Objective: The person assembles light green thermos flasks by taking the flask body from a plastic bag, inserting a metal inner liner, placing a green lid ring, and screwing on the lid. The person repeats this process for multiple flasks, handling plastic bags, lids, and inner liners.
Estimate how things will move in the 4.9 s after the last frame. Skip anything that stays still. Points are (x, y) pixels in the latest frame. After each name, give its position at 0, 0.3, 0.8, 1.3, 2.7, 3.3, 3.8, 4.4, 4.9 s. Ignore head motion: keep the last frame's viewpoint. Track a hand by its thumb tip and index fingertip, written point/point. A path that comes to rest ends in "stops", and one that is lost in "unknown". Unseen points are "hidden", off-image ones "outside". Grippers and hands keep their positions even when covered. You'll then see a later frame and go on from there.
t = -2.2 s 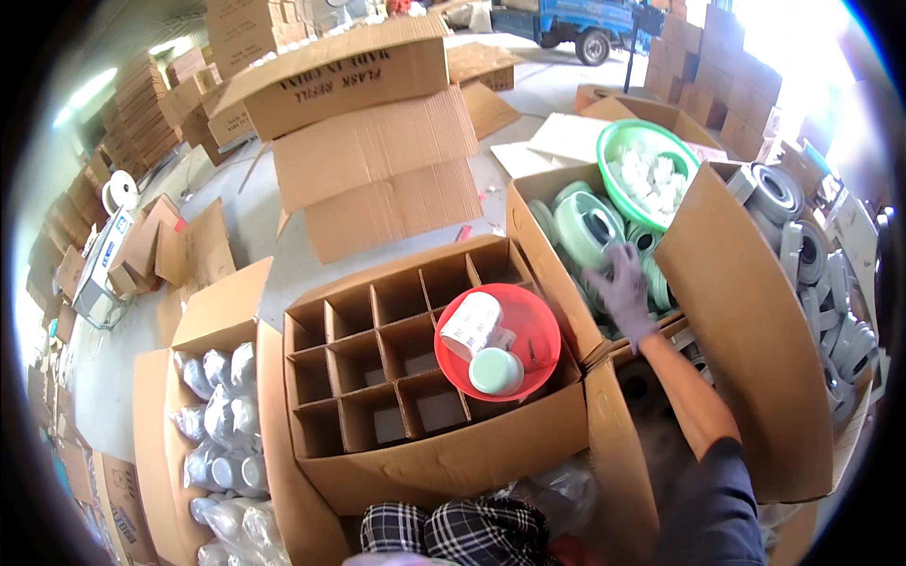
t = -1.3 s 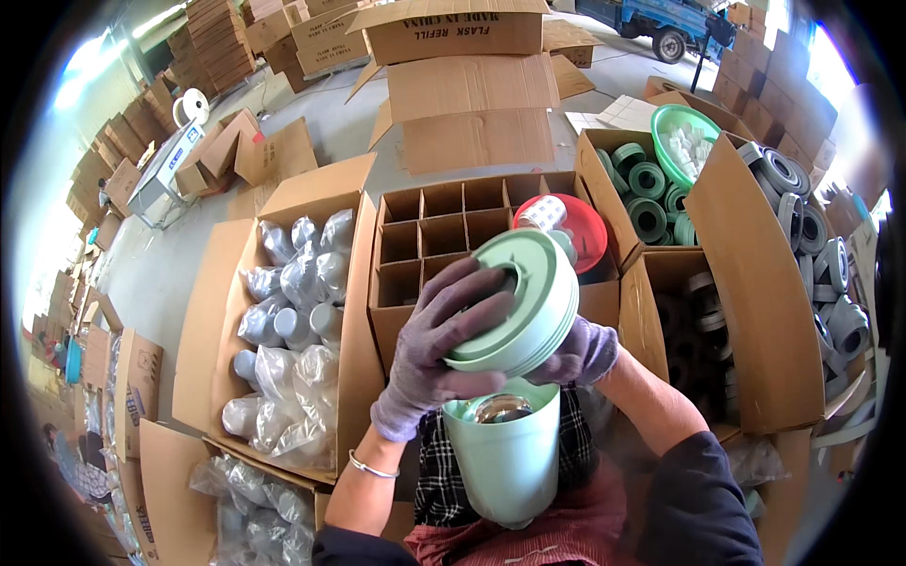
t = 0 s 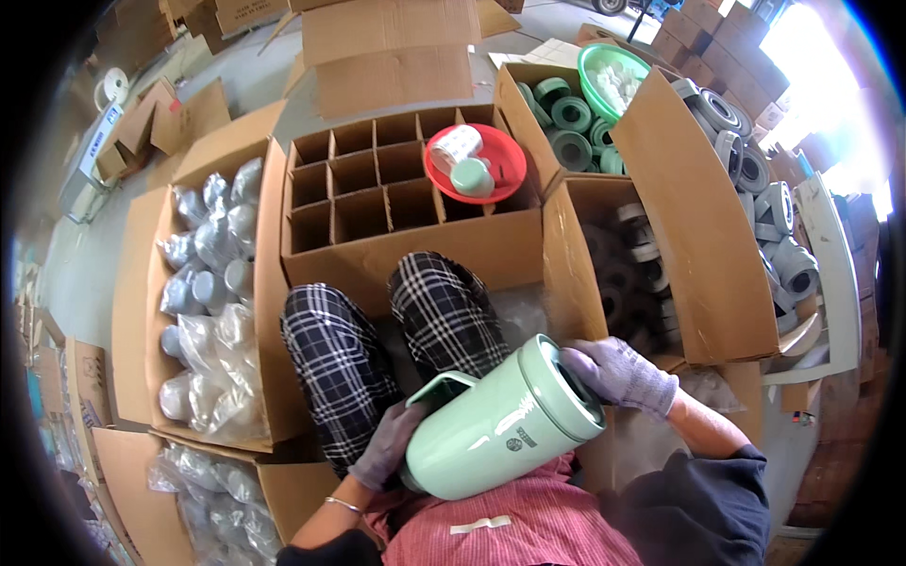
light green thermos flask body: (488, 429) (480, 429) (489, 393) (496, 362) (430, 459) (342, 178) (355, 164) (342, 133) (232, 179)
light green lid ring: (565, 386) (547, 381) (577, 353) (586, 338) (496, 424) (321, 80) (311, 139) (279, 96) (153, 111)
light green cup cap: (471, 177) (471, 177) (471, 177) (471, 177) (471, 177) (473, 175) (449, 188) (419, 215) (357, 288)
left hand: (428, 412)/(431, 399) (430, 434)/(442, 418) (424, 380)/(435, 359) (446, 375)/(452, 354) (404, 399)/(421, 393) (298, 243)/(311, 219) (339, 206)/(352, 190) (324, 198)/(350, 177) (292, 266)/(275, 238)
right hand: (570, 366)/(561, 360) (609, 374)/(588, 337) (583, 319)/(547, 282) (579, 289)/(532, 284) (531, 405)/(499, 398) (467, 164)/(472, 141) (449, 222)/(457, 170) (460, 176)/(394, 210) (456, 171)/(468, 166)

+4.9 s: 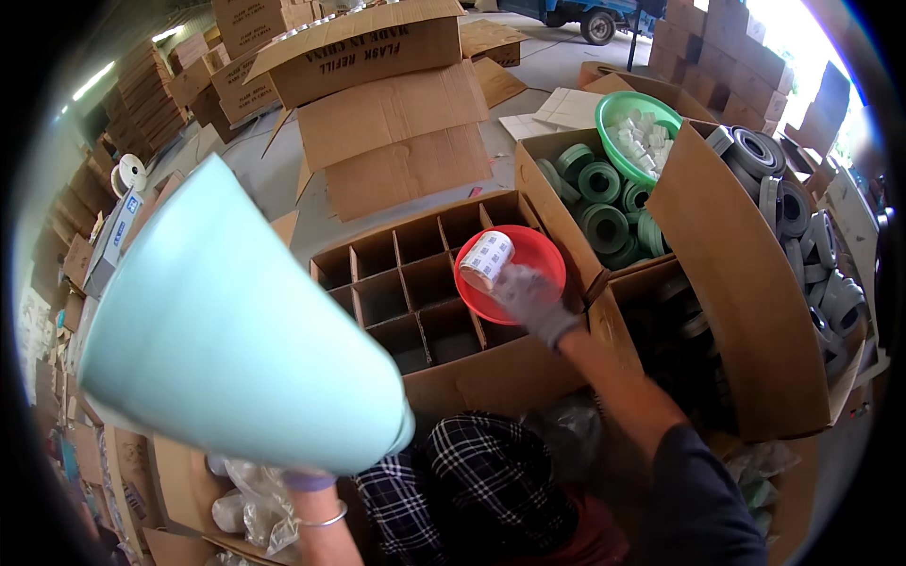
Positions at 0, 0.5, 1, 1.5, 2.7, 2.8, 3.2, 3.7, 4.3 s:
light green thermos flask body: (248, 340) (329, 451) (395, 493) (422, 483) (470, 519) (493, 534) (498, 545) (481, 563) (441, 555)
light green lid ring: (146, 269) (294, 373) (461, 519) (500, 505) (564, 553) outside hidden hidden hidden
light green cup cap: (401, 429) hidden hidden hidden hidden (333, 508) (451, 480) (417, 506) (383, 502)
red-handled tool: hidden (552, 276) outside (553, 500) (564, 264) (543, 260) hidden hidden hidden
left hand: (329, 421)/(307, 391) (312, 479)/(288, 451) (325, 498)/(345, 474) (360, 521)/(343, 502) (354, 509)/(367, 506) (414, 537)/(421, 516) (516, 565)/(533, 549) outside/(481, 559) (344, 488)/(355, 448)
right hand: (490, 288)/(501, 278) (525, 278)/(522, 293) (521, 551)/outside (498, 501)/(509, 517) (554, 274)/(560, 270) (539, 276)/(546, 260) (443, 421)/(411, 398) (425, 526)/(410, 489) (600, 510)/(603, 493)

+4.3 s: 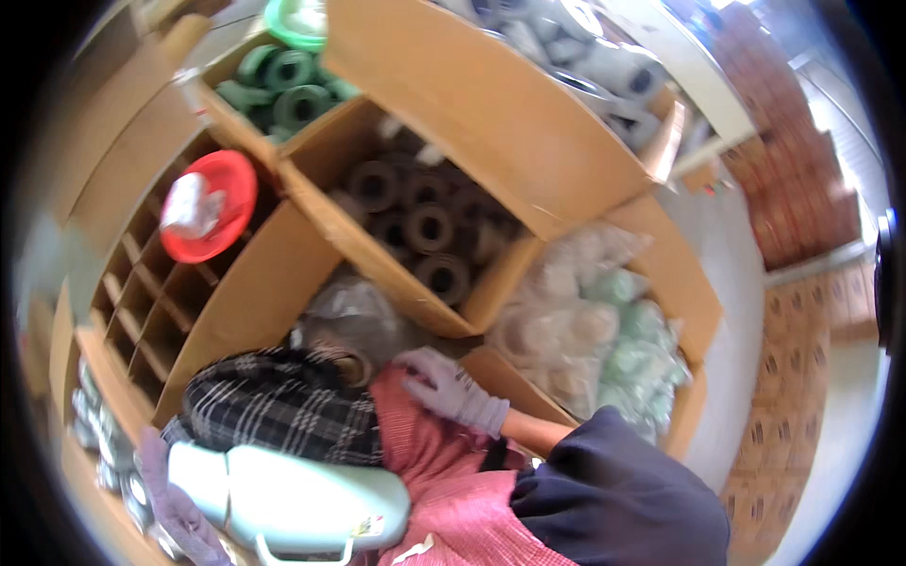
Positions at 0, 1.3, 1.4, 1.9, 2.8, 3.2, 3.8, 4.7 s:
light green thermos flask body: (304, 502) (287, 482) (294, 482) (311, 493) stops
light green cup cap: (198, 481) (181, 462) (185, 459) (191, 489) (191, 489) (191, 489) (191, 489) (226, 506)
clear plastic bag: hidden (690, 369) (692, 353) (179, 200) (176, 359) (157, 331) (175, 423) (270, 471)
left hand: (155, 485)/(145, 445) (148, 448)/(139, 409) (147, 450)/(138, 409) (177, 366)/(89, 267) (108, 387)/(126, 363) (125, 386)/(127, 363) (178, 468)/(152, 447) (494, 535)/(494, 486)
right hand: (406, 383)/(400, 363) (709, 333)/(699, 330) (712, 317)/(701, 313) (136, 34)/(120, 58) (182, 260)/(180, 258) (187, 283)/(176, 248) (199, 294)/(200, 281) (348, 494)/(315, 443)

